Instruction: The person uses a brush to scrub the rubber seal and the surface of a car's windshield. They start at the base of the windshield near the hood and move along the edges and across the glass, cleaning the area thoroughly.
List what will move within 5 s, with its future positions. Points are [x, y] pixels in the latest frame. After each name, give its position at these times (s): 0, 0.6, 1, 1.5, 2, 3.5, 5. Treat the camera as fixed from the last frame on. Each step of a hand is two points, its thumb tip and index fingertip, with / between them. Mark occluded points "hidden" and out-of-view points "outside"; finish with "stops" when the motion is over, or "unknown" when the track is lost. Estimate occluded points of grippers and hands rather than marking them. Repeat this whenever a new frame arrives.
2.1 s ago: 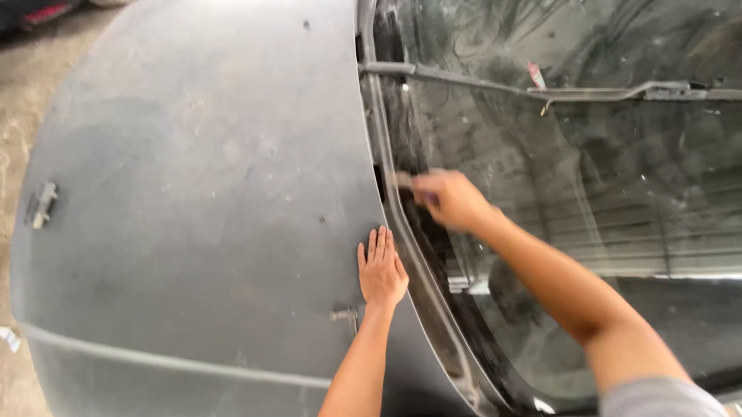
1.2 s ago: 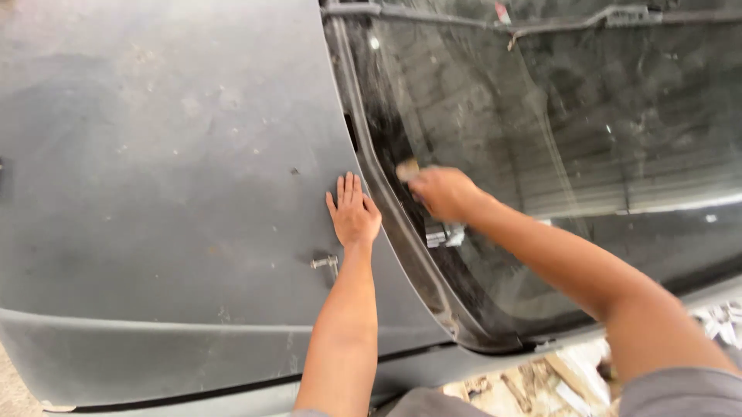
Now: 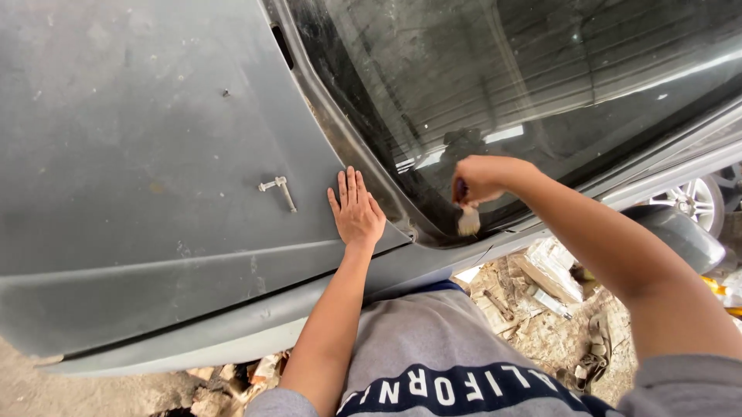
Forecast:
paintbrush with purple-tipped handle: [466, 207] [380, 160] [438, 224] [442, 219] [449, 211] [445, 233] [436, 236]
left hand: [366, 196]/[357, 173] [372, 207]/[366, 185] stops
right hand: [462, 211]/[465, 209] [387, 163]/[384, 163] [431, 231]/[434, 228] [435, 220]/[436, 218] [452, 211]/[450, 204] [450, 234]/[448, 228] [438, 243]/[435, 236]

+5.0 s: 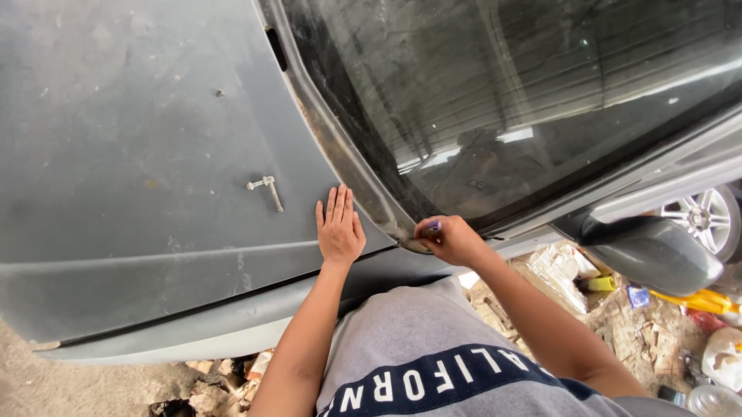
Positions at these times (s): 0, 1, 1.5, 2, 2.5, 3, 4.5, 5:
paintbrush with purple-tipped handle: [420, 239] [409, 218] [415, 214] [446, 197] [444, 227] [440, 230] [410, 190] [390, 160]
right hand: [422, 246]/[418, 238] [408, 227]/[409, 218] [416, 218]/[408, 206] [439, 204]/[441, 195] [441, 236]/[440, 228] [430, 232]/[434, 230] [404, 190]/[409, 190] [385, 157]/[388, 159]

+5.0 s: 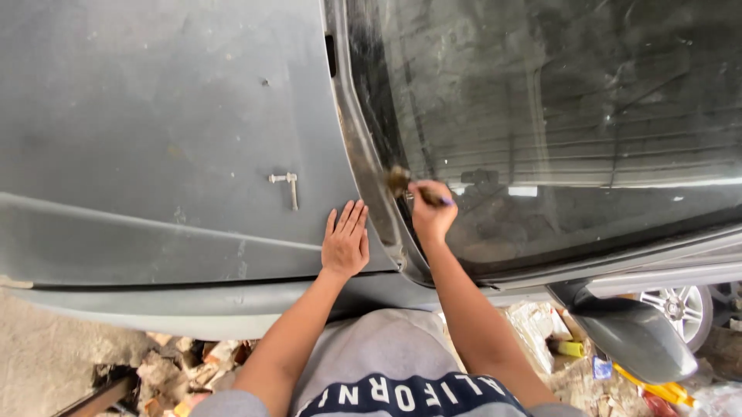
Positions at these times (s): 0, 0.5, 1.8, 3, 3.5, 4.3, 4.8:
paintbrush with purple-tipped handle: [415, 189] [429, 221] [442, 184] [429, 173] [432, 152] [413, 158] [411, 146]
right hand: [410, 184]/[413, 187] [421, 218]/[428, 217] [448, 200]/[436, 191] [434, 168]/[433, 159] [434, 143]/[433, 137] [419, 152]/[421, 148] [416, 142]/[417, 136]

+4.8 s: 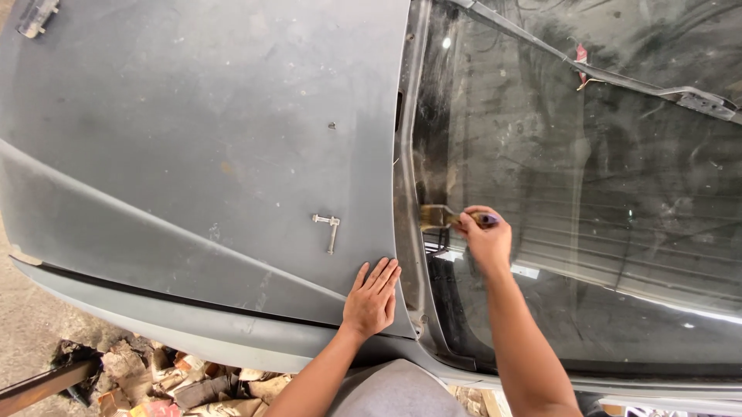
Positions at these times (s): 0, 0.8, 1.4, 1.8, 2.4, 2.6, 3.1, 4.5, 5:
paintbrush with purple-tipped handle: [453, 218] [430, 142] [433, 118] [445, 106] [421, 104] [422, 111] [538, 202] [418, 114] [425, 106]
right hand: [459, 215]/[462, 211] [438, 137]/[441, 136] [442, 118]/[442, 116] [455, 101]/[457, 101] [423, 105]/[423, 103] [425, 117]/[423, 114] [533, 214]/[539, 205] [426, 114]/[414, 115] [433, 108]/[424, 106]

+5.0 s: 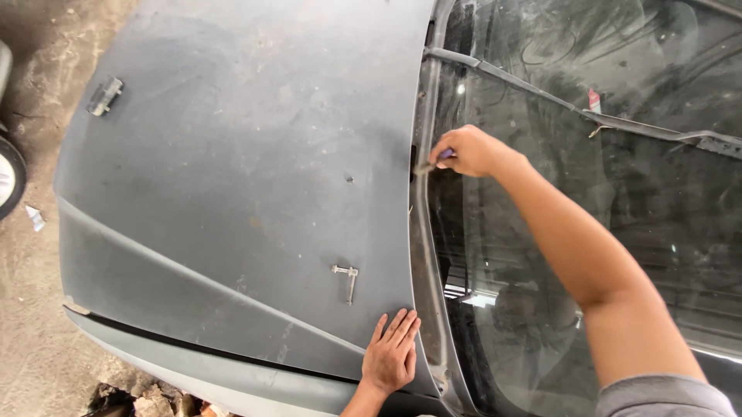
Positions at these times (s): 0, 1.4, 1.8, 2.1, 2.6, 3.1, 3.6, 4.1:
paintbrush with purple-tipped handle: [432, 163] [466, 162] [456, 256] [456, 337] [463, 343] [463, 393] [464, 372] [453, 318]
left hand: [413, 345]/[419, 319] [410, 236]/[397, 211] [394, 236]/[396, 213] [395, 250]/[396, 227] [396, 252]/[398, 231] stops
right hand: [441, 165]/[432, 163] [474, 166]/[473, 169] [467, 248]/[466, 249] [456, 333]/[454, 328] [460, 338]/[460, 334] [462, 398]/[457, 394] [458, 369]/[455, 368] [451, 312]/[447, 311]

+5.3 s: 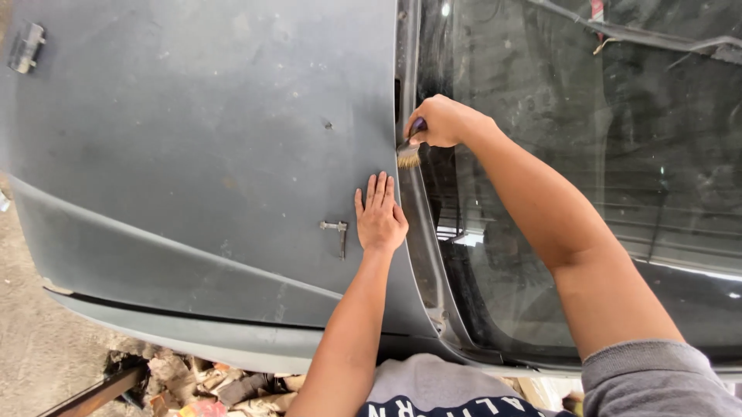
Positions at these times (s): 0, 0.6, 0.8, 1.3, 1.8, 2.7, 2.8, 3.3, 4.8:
paintbrush with purple-tipped handle: [412, 141] [420, 96] [442, 103] [436, 64] [439, 100] [443, 273] [437, 273] [435, 268] [419, 151]
right hand: [409, 145]/[408, 137] [426, 91]/[422, 84] [449, 86]/[448, 85] [445, 58]/[446, 53] [453, 105]/[452, 104] [448, 257]/[445, 258] [445, 261]/[438, 262] [437, 260]/[434, 257] [427, 137]/[423, 134]

